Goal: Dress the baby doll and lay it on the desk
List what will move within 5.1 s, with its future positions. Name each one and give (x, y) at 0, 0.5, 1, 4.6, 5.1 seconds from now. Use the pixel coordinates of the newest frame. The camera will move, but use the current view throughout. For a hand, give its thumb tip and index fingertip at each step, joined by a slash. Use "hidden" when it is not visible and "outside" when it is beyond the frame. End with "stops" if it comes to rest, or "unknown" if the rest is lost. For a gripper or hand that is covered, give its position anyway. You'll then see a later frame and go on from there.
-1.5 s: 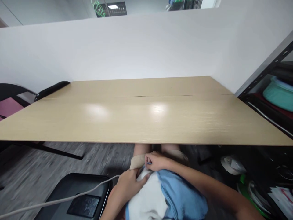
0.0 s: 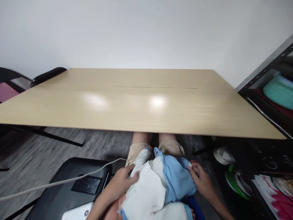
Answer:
baby doll in white outfit: (149, 188) (148, 191) (149, 190) (158, 105) (158, 98)
left hand: (140, 172)/(138, 177) (139, 172)/(139, 174) (141, 167)/(140, 170) unknown

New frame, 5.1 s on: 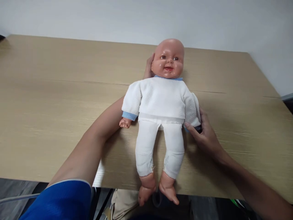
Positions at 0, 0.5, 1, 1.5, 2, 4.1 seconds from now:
baby doll in white outfit: (161, 111) (160, 105) stops

